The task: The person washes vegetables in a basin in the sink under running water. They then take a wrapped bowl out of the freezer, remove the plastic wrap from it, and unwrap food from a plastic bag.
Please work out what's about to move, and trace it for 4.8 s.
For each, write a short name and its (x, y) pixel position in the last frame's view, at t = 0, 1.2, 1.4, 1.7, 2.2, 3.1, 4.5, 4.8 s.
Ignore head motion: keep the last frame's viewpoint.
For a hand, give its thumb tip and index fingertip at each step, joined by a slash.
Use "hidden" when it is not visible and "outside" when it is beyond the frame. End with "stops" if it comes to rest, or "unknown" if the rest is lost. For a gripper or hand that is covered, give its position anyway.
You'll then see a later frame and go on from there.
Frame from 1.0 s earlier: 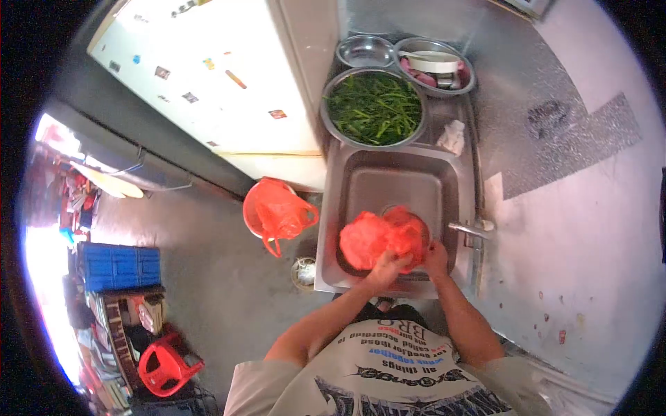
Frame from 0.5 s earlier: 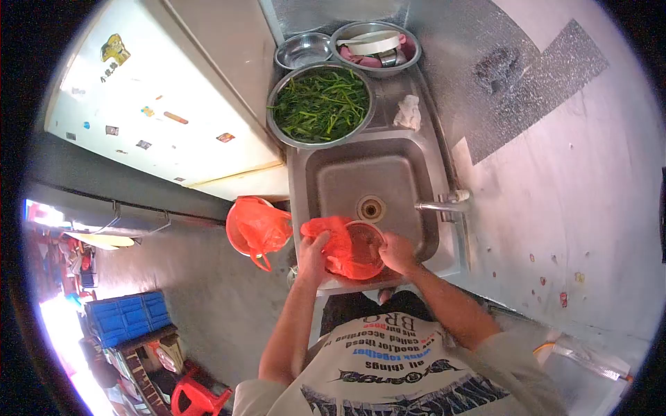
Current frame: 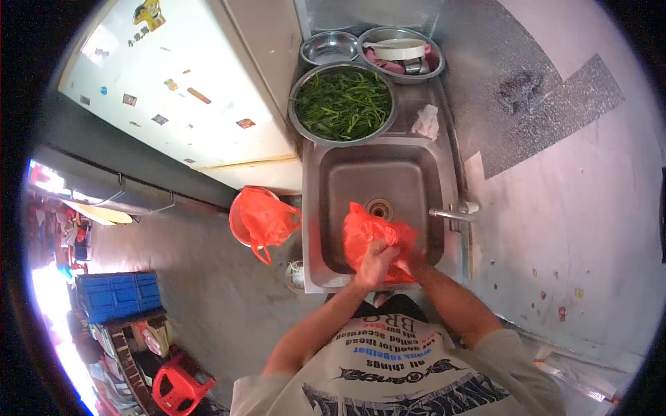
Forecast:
red plastic bag with food: (375, 239) (396, 238) (394, 239) (395, 242) (403, 243) (387, 240) stops
small steel bowl: hidden hidden hidden hidden hidden (399, 245) (405, 186) (406, 187)
left hand: (392, 249)/(400, 244) (379, 243)/(384, 238) (387, 241)/(397, 242) (388, 243)/(399, 242) (401, 253)/(410, 249) (378, 233)/(389, 232) (344, 246)/(347, 241) (343, 244)/(340, 231)
right hand: (386, 248)/(385, 232) (389, 224)/(393, 221) (388, 211)/(387, 211) (389, 230)/(392, 224) (391, 230)/(392, 231) (384, 225)/(387, 226) (420, 203)/(421, 202) (414, 200)/(412, 198)

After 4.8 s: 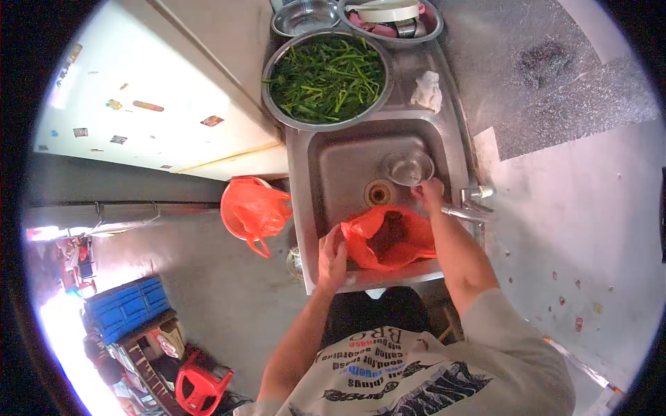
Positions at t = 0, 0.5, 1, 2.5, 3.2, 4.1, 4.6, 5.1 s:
red plastic bag with food: (388, 238) (394, 242) (387, 250) (385, 248) (378, 251) (369, 252) (368, 248) (373, 247)
left hand: (343, 244)/(337, 228) (354, 237)/(349, 226) (326, 245)/(321, 241) (348, 240)/(349, 231) (377, 246)/(370, 224) (385, 260)/(387, 252) (365, 245)/(363, 239) (375, 245)/(368, 237)
right hand: (418, 181)/(416, 179) (439, 242)/(448, 235) (441, 254)/(441, 249) (431, 243)/(425, 233) (398, 243)/(399, 240) (382, 240)/(381, 228) (376, 233)/(378, 227) (381, 222)/(374, 222)

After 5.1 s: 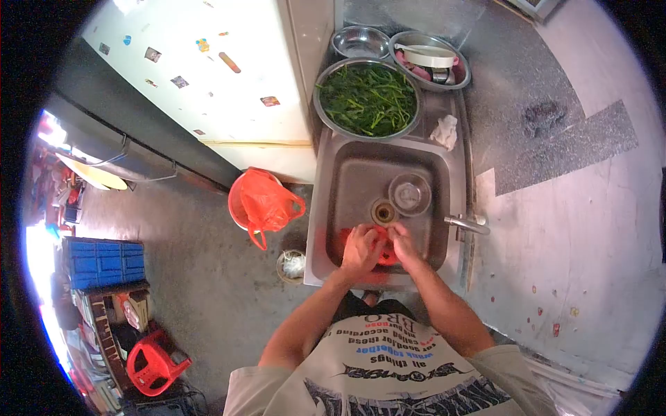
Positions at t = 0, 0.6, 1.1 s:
red plastic bag with food: (379, 246) (370, 242) (392, 230)
left hand: (382, 242)/(377, 235) (343, 246)/(341, 241) (394, 247)/(391, 238)
right hand: (389, 227)/(383, 226) (420, 232)/(419, 227) (390, 250)/(385, 243)

